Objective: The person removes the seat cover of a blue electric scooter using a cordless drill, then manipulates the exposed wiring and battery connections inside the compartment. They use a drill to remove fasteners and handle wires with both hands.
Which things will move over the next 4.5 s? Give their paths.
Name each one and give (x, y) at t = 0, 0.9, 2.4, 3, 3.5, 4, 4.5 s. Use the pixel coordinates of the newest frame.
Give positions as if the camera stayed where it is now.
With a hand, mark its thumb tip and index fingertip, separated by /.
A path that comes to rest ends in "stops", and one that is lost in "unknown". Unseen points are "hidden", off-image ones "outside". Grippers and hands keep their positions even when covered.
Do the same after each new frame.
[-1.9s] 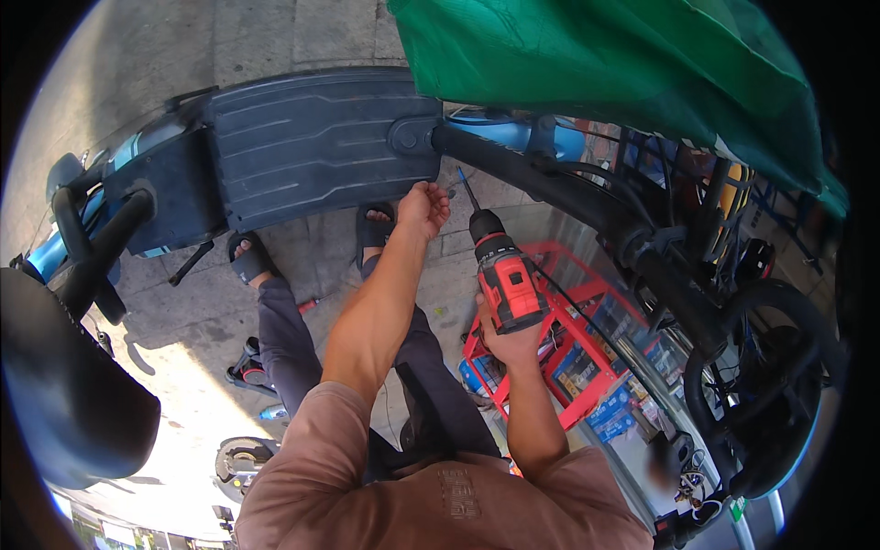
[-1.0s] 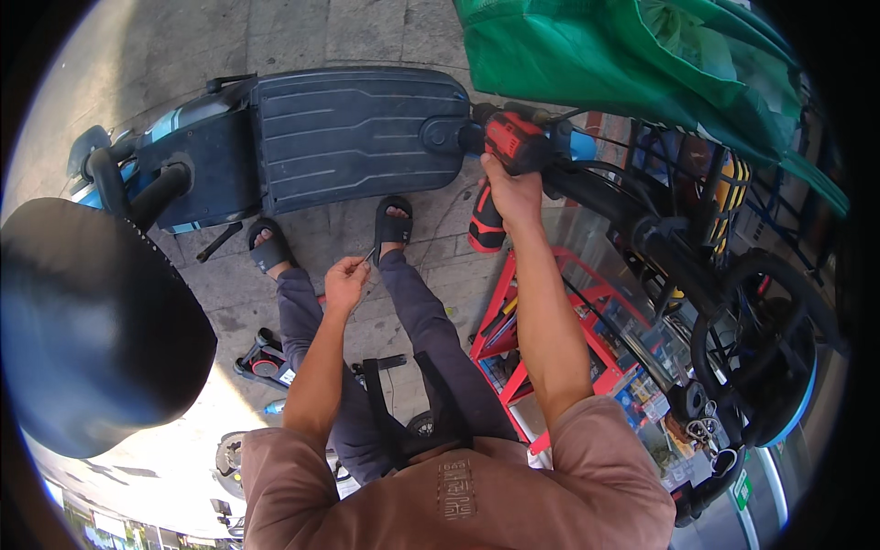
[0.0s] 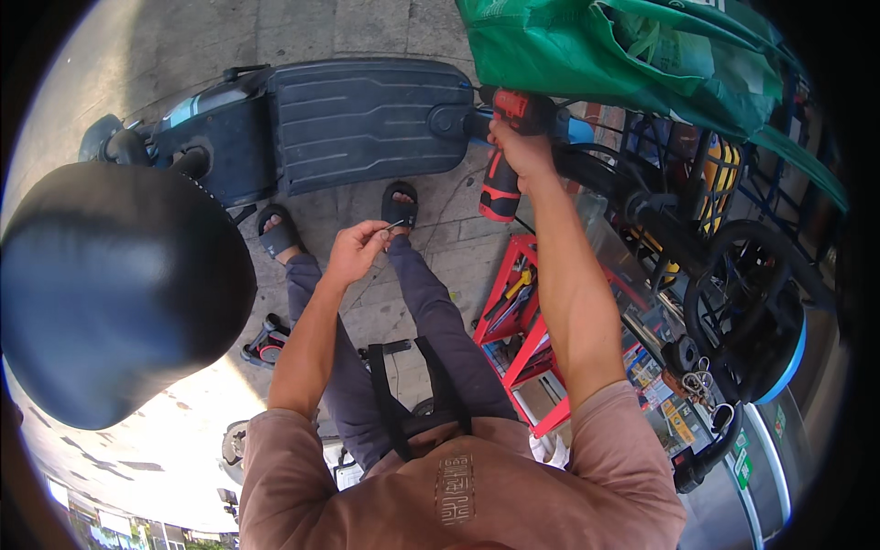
red and black cordless drill: (516, 124) (524, 128) (347, 106) (298, 83) (306, 72) (318, 95) (441, 283)
long metal screw: (393, 224) (407, 143) hidden hidden hidden hidden hidden
left hand: (381, 230)/(388, 229) (399, 135)/(402, 144) (328, 339)/(328, 339) (332, 331)/(331, 337) (330, 330)/(327, 336) (317, 309)/(314, 311) (302, 189)/(309, 181)
right hand: (489, 123)/(492, 124) (494, 133)/(497, 133) (344, 140)/(347, 133) (294, 116)/(309, 126) (298, 111)/(312, 121) (316, 135)/(331, 136) (424, 296)/(435, 275)

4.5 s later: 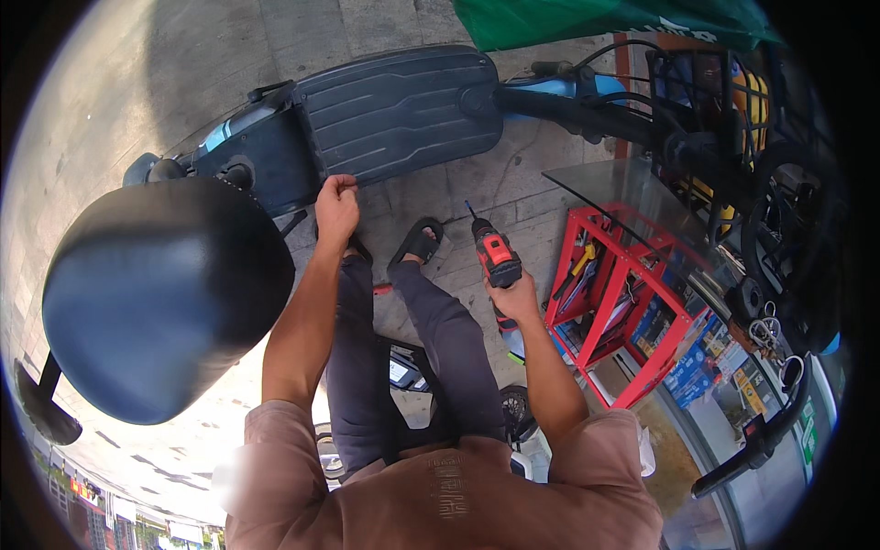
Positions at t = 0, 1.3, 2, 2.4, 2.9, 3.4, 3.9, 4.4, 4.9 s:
red and black cordless drill: (498, 261) hidden hidden hidden (455, 188) stops
black ribbed scooter deck cover: (399, 114) (411, 139) (401, 179) (503, 244) (519, 237) (532, 191) stops
left hand: (347, 189)/(353, 181) (353, 180)/(315, 169) (307, 238)/(287, 221) (414, 276)/(414, 256) (412, 223)/(412, 209) (348, 239)/(344, 231) (311, 176)/(305, 165) (313, 158)/(306, 144) (356, 123)/(357, 107)
right hand: (484, 279)/(493, 256) (494, 104)/(504, 102) (508, 140)/(499, 133) (551, 268)/(540, 253) (519, 299)/(506, 291) (536, 247)/(522, 244) (525, 205)/(521, 201) (461, 205)/(467, 192) (455, 204)/(463, 194)

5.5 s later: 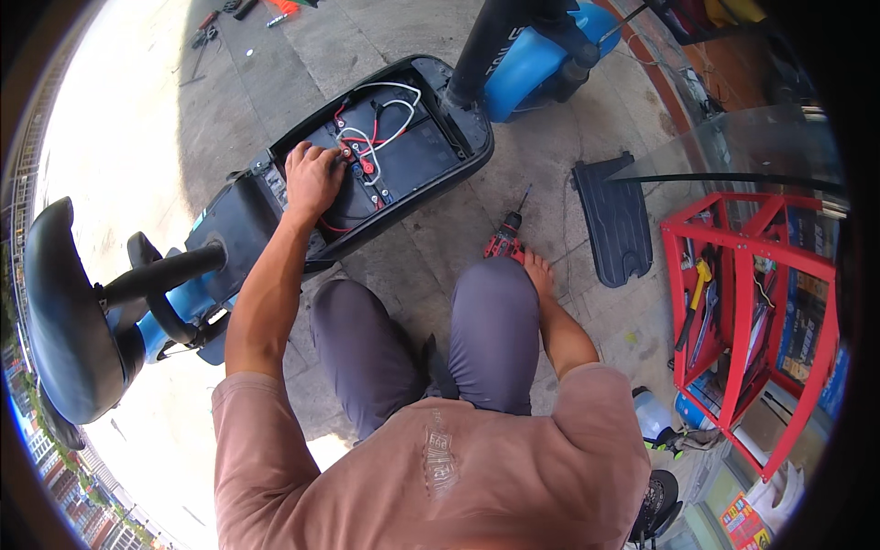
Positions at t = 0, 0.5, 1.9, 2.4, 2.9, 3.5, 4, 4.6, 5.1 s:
dark-handled screwdriver: hidden hidden (798, 408) (798, 408) (798, 408) (816, 416) (565, 406) (578, 316) (412, 101)
left hand: (340, 165)/(337, 151) (347, 172)/(342, 160) (366, 208)/(336, 194) (392, 335)/(373, 332) (465, 486)/(453, 491) (308, 531)/(304, 514) outside outside (329, 390)/(322, 375)
right hand: (521, 271)/(533, 245) (515, 270)/(539, 247) (805, 419)/(805, 416) (799, 414)/(800, 411) (778, 406)/(776, 401) (813, 422)/(815, 414) (569, 446)/(564, 402) (577, 341)/(578, 312) (386, 109)/(397, 88)

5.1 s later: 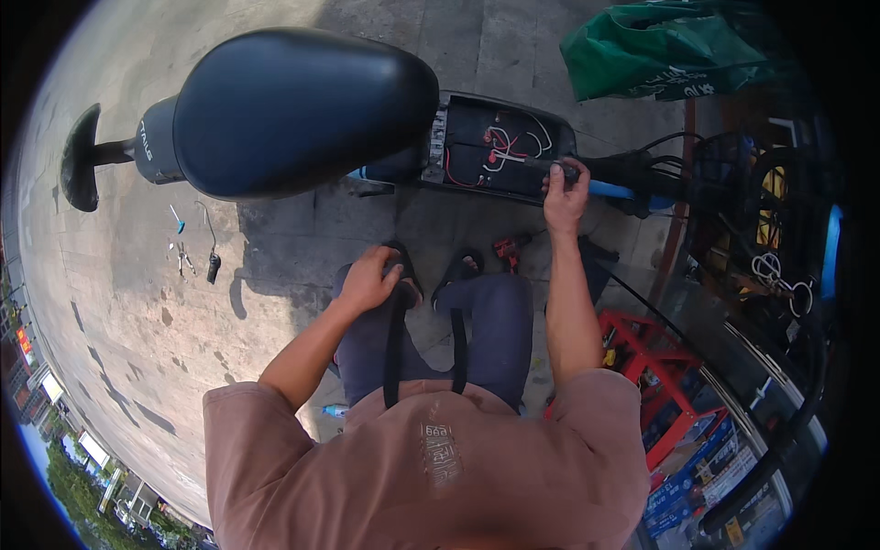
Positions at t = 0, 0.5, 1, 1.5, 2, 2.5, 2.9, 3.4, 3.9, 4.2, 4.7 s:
dark-handled screwdriver: (561, 170) (524, 107) (530, 110) (526, 113) (510, 109) (504, 106) (498, 106) (509, 99) (511, 104) (511, 104) (519, 125)
left hand: (398, 271)/(394, 258) (443, 148)/(430, 123) (442, 149)/(432, 127) (442, 149)/(433, 127) (441, 148)/(432, 128) (437, 150)/(432, 132) (439, 149)/(432, 132) (469, 124)/(474, 111) (484, 120)/(491, 104) (492, 110)/(491, 106) (495, 113)/(494, 111)
right hand: (551, 167)/(562, 160) (520, 102)/(529, 96) (529, 106)/(536, 103) (522, 108)/(530, 104) (521, 88)/(507, 82) (511, 90)/(502, 96) (493, 113)/(501, 104) (500, 101)/(513, 95) (507, 101)/(520, 102) (505, 102)/(518, 103) (516, 122)/(525, 121)

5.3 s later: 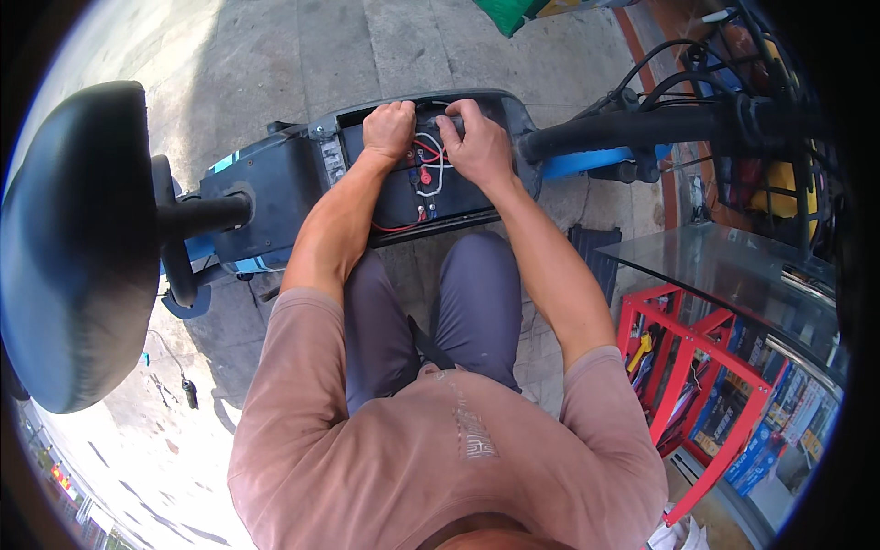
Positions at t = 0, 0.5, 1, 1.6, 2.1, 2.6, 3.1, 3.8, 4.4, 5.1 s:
dark-handled screwdriver: (448, 124) (439, 111) (437, 106) (424, 100) (414, 110) (422, 108) (419, 106) (426, 100) (423, 106) (496, 87)
left hand: (413, 111)/(407, 113) (406, 105)/(404, 104) (391, 122)/(400, 111) (396, 130)/(405, 110) (393, 133)/(404, 111) (396, 130)/(408, 110) (398, 127)/(409, 110) (411, 124)/(414, 113) stops
right hand: (441, 120)/(453, 111) (434, 107)/(451, 102) (431, 103)/(448, 97) (415, 96)/(421, 85) (405, 112)/(407, 98) (413, 99)/(420, 86) (406, 104)/(413, 90) (424, 92)/(433, 82) (415, 97)/(421, 85) (517, 59)/(524, 67)

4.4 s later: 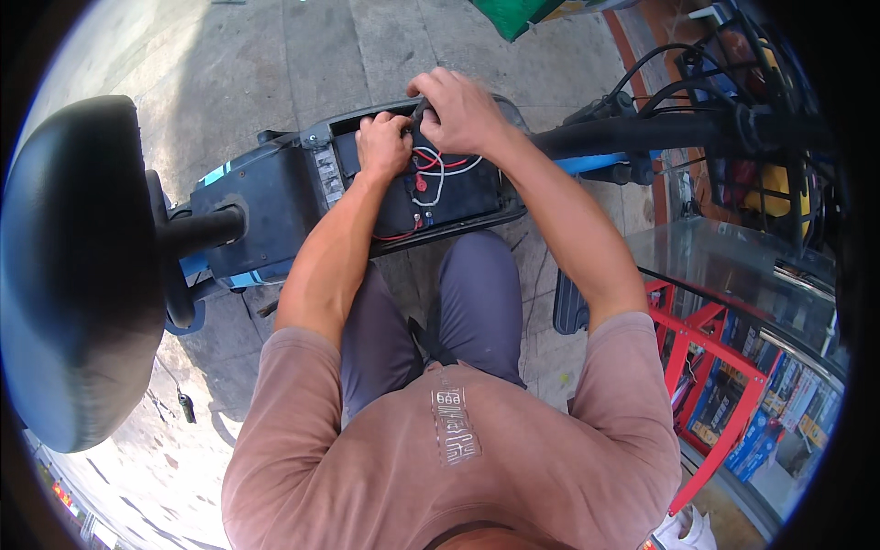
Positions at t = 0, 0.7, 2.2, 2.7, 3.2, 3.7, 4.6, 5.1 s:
dark-handled screwdriver: (419, 113) (493, 92) hidden (493, 147) (483, 193) (469, 209) (459, 217) (439, 212)
white jumper wire with red terminal: hidden (488, 115) (449, 81) (493, 95) stops
left hand: (405, 136)/(408, 123) (408, 129)/(406, 120) (410, 105)/(407, 104) (362, 97)/(373, 103) (404, 196)/(404, 186) (398, 222)/(397, 217) (397, 227)/(391, 223) (399, 229)/(392, 222)
right hand: (412, 104)/(417, 91) (514, 65)/(520, 72) (441, 83)/(449, 81) (521, 76)/(505, 80) (484, 181)/(480, 182) (465, 191)/(465, 192) (448, 201)/(453, 201) (426, 210)/(428, 201)

